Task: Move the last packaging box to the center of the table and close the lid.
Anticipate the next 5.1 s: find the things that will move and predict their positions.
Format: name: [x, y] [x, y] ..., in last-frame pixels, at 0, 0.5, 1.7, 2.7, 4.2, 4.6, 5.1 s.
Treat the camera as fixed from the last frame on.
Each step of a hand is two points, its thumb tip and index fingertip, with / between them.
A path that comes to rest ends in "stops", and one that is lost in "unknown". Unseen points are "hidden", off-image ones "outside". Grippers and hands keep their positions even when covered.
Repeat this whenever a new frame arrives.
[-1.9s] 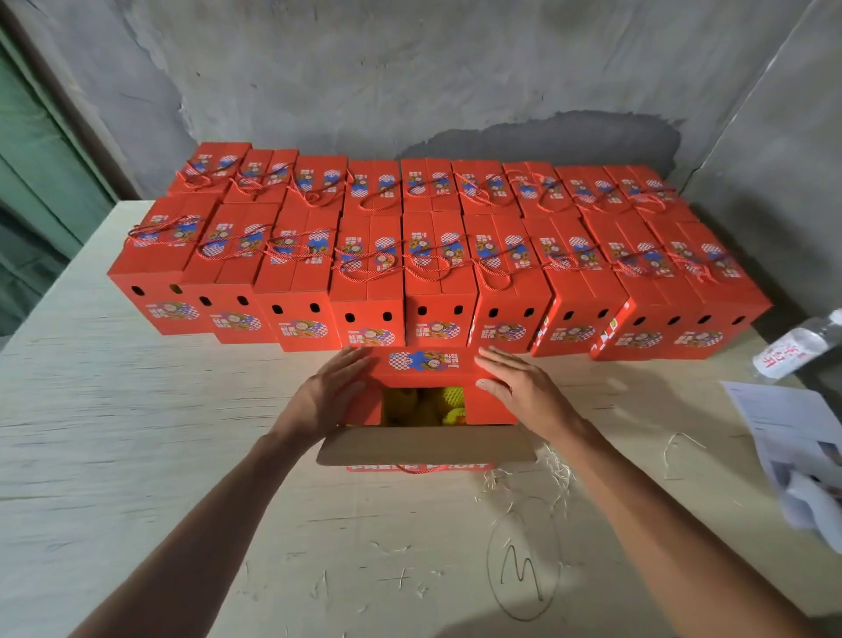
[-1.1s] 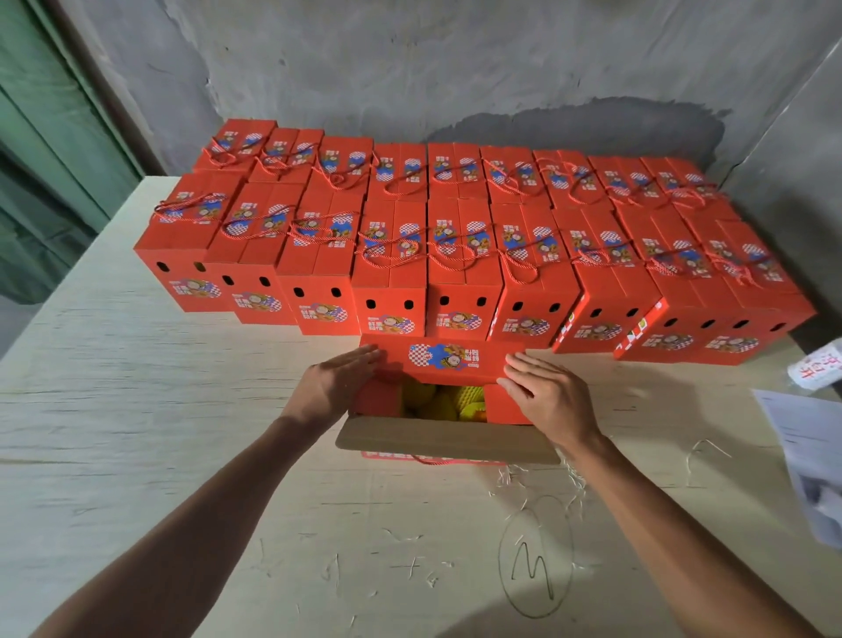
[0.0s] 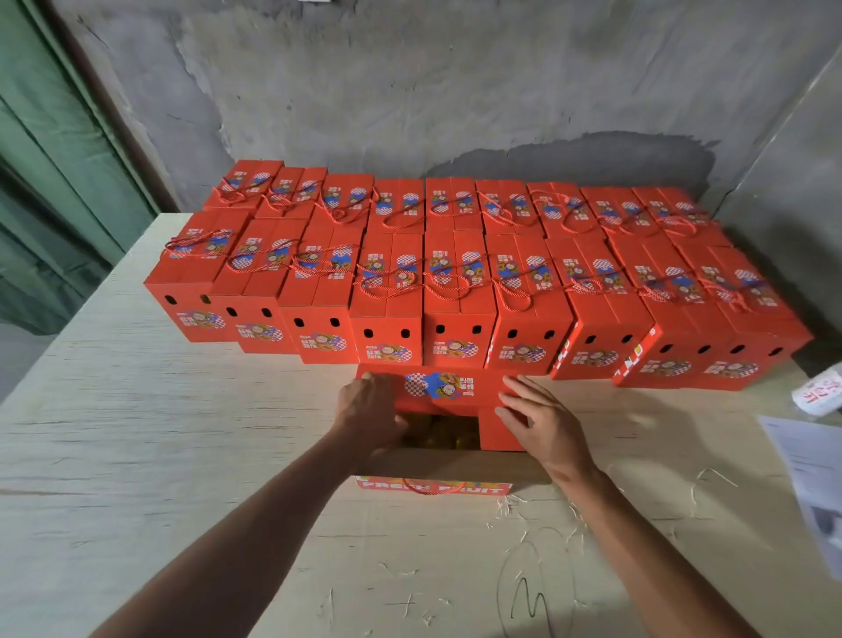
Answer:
left hand: [404, 408]/[386, 381] [367, 402]/[373, 408] [413, 413]/[407, 390] [421, 416]/[416, 406] [383, 392]/[374, 387] [383, 394]/[374, 403] [384, 391]/[379, 393]
right hand: [500, 415]/[501, 396] [505, 415]/[509, 406] [465, 420]/[487, 396] [472, 405]/[484, 416] [505, 395]/[505, 406] [502, 394]/[504, 411] [505, 391]/[514, 400]

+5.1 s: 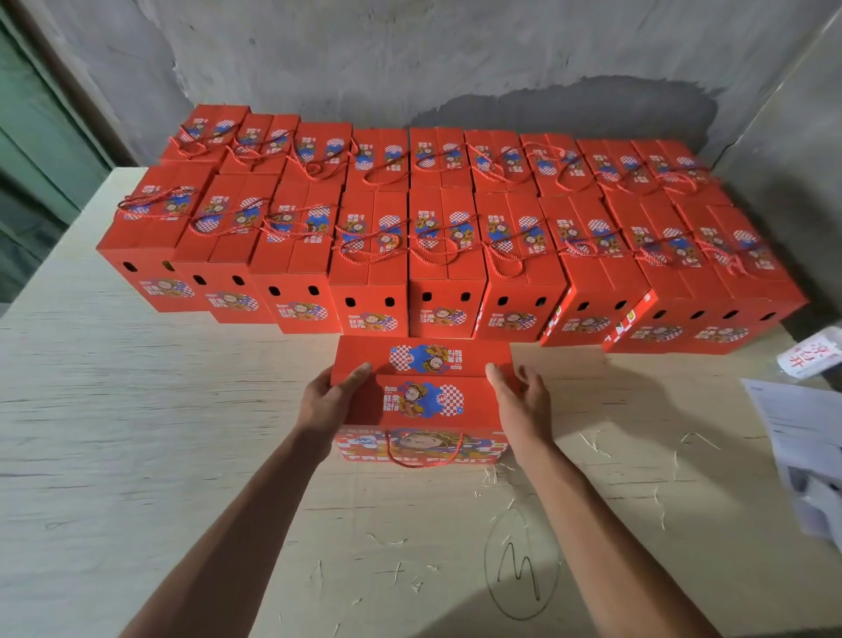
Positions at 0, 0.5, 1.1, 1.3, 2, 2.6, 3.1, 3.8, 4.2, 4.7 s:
red fruit gift box: [422, 399] [421, 401] [422, 401] [413, 409] [352, 408] [340, 409] [331, 413] [123, 475] outside outside
left hand: [367, 366]/[361, 367] [363, 366]/[353, 367] [362, 362]/[358, 366] [349, 376]/[346, 381] [305, 417]/[316, 433] [337, 333]/[342, 336] [316, 322]/[327, 355] [76, 374]/[107, 362] outside outside
right hand: [494, 364]/[504, 372] [503, 370]/[494, 372] [502, 372]/[497, 377] [486, 377]/[502, 383] [377, 394]/[389, 405] [348, 353]/[335, 355] [333, 340]/[322, 368] [75, 351]/[73, 379] outside outside

